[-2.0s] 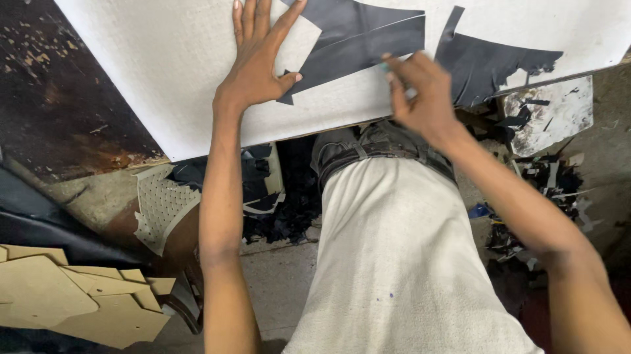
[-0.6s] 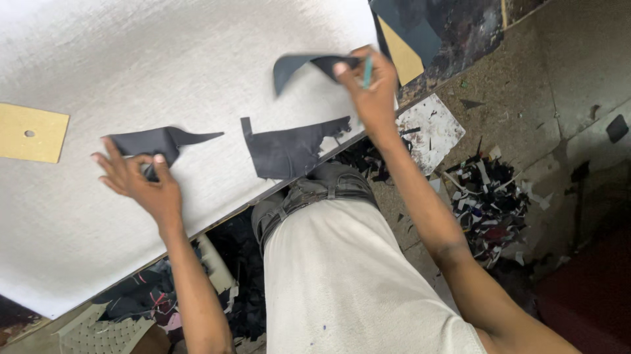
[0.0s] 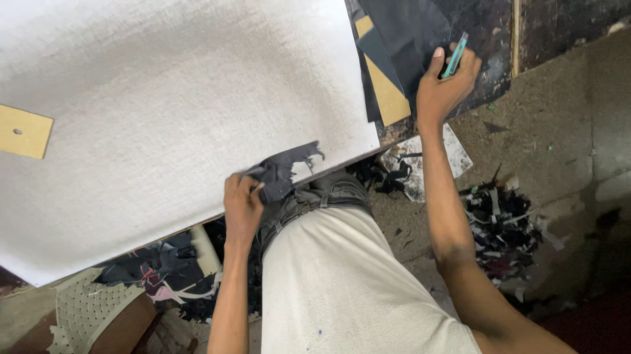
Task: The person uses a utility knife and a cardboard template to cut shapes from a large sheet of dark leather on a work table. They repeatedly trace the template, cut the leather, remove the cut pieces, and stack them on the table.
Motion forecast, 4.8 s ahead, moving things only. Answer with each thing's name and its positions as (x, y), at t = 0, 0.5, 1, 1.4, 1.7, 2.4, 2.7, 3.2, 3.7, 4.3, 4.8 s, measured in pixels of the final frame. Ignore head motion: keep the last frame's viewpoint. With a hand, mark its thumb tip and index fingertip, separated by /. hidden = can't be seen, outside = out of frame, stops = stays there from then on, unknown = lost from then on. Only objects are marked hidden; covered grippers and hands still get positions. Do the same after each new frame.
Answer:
teal utility knife: (456, 56) (431, 66) stops
stack of dark leather pieces: hidden hidden outside outside outside (58, 42) (57, 127) (50, 130) (49, 131) (37, 139) (64, 126)
left hand: (253, 194)/(253, 192) (240, 254)/(226, 226) outside outside unknown
right hand: (436, 55)/(450, 50) outside outside outside outside outside (45, 122)/(11, 83) (100, 169)/(87, 151) (97, 159)/(98, 152) (121, 192)/(121, 143) (195, 91)/(210, 64)

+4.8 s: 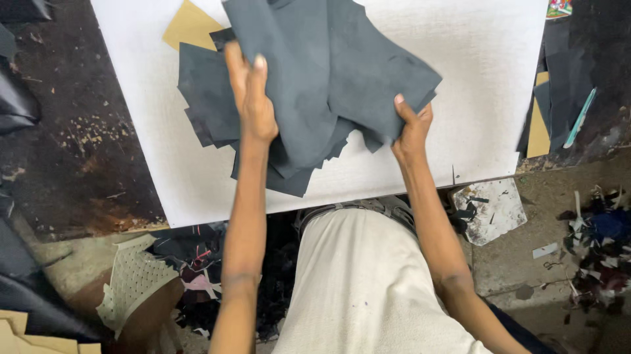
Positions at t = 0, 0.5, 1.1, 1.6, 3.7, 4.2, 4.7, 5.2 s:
stack of dark leather pieces: (301, 93) (273, 114) stops
long dark leather sheet: (286, 84) (274, 138) (251, 236) (418, 138) (414, 103) (417, 117) (423, 90) (429, 59)
right hand: (398, 95)/(409, 79) (352, 50)/(347, 28) (329, 166)/(322, 136) (456, 151)/(465, 132) unknown

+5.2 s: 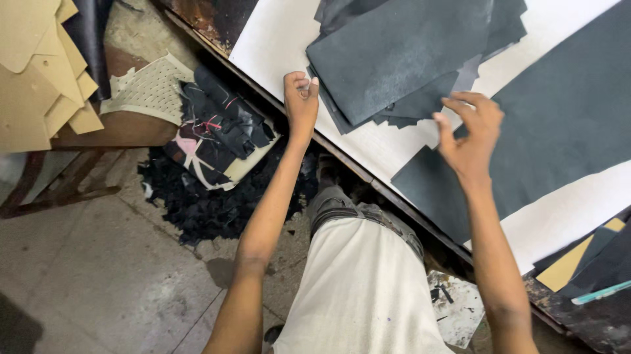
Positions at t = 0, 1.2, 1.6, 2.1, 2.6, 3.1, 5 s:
stack of dark leather pieces: (414, 54) (415, 14) (415, 33) (388, 51) stops
left hand: (317, 80)/(305, 74) (377, 56)/(366, 50) (358, 62)/(356, 48) (458, 9)/outside (419, 133)/(447, 105) (444, 129)/(456, 101) (344, 67)/(329, 44)
right hand: (445, 118)/(454, 108) (368, 79)/(384, 54) (379, 76)/(387, 60) outside outside (560, 258)/(575, 253) outside

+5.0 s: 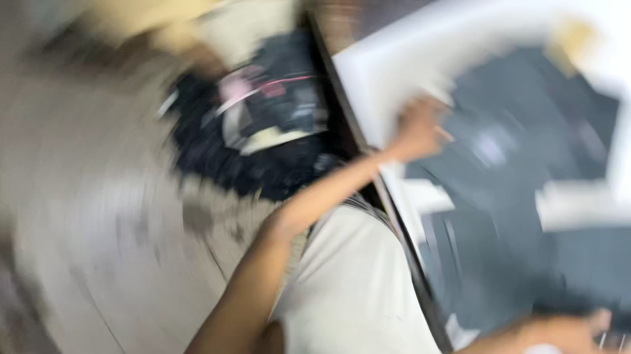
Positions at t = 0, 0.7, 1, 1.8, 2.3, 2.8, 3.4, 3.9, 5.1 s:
left hand: (437, 124)/(438, 99) (467, 149)/(476, 128) (480, 164)/(493, 150) (441, 281)/(483, 294) (469, 257)/(480, 241) (489, 266)/(501, 245) (448, 277)/(482, 287) (450, 261)/(462, 266) (479, 74)/(468, 73)
right hand: (618, 350)/outside (476, 266)/(484, 265) (459, 252)/(468, 248) (466, 350)/(476, 352) (483, 303)/(500, 302) (498, 318)/(523, 320) outside (480, 297)/(492, 291) (440, 272)/(485, 256)

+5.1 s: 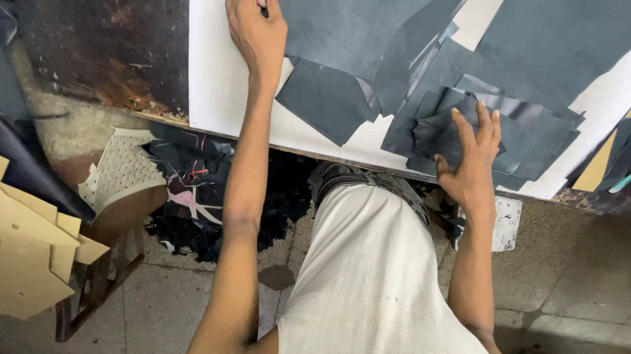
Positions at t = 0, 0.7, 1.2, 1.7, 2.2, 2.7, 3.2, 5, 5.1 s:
stack of dark leather pieces: (355, 54) (355, 54) (355, 54) (366, 41) (393, 53) (390, 78) (438, 100) (366, 49) (366, 49)
left hand: outside/(261, 1) (291, 54)/(293, 45) (313, 111)/(287, 92) (365, 142)/(353, 121) (383, 103)/(389, 95) (343, 89)/(336, 84) (415, 132)/(406, 120) (599, 128)/(608, 103) (516, 151)/(529, 134)
right hand: (438, 162)/(454, 115) (536, 150)/(563, 153) unknown

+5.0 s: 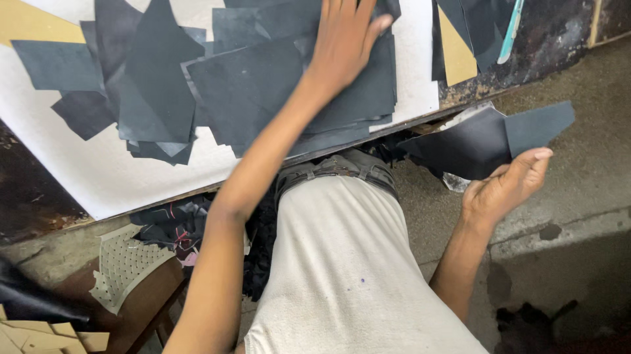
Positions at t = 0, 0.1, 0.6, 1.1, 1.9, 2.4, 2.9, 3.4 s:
stack of dark leather pieces: (138, 84) (138, 84) (138, 84) (138, 84) (126, 84) (143, 79) (276, 59) (304, 72)
left hand: (389, 19)/outside (350, 86)/(347, 64) (317, 101)/(322, 94) (176, 132)/(161, 121) (148, 113)/(157, 98) (135, 99)/(161, 77) (222, 75)/(191, 16) (217, 68)/(191, 48)
right hand: (543, 156)/(517, 161) (550, 151)/(534, 124) (566, 63)/(561, 55) (293, 109)/(291, 99) (181, 110)/(145, 79) (147, 96)/(127, 71) (283, 108)/(296, 84) (386, 93)/(394, 73)

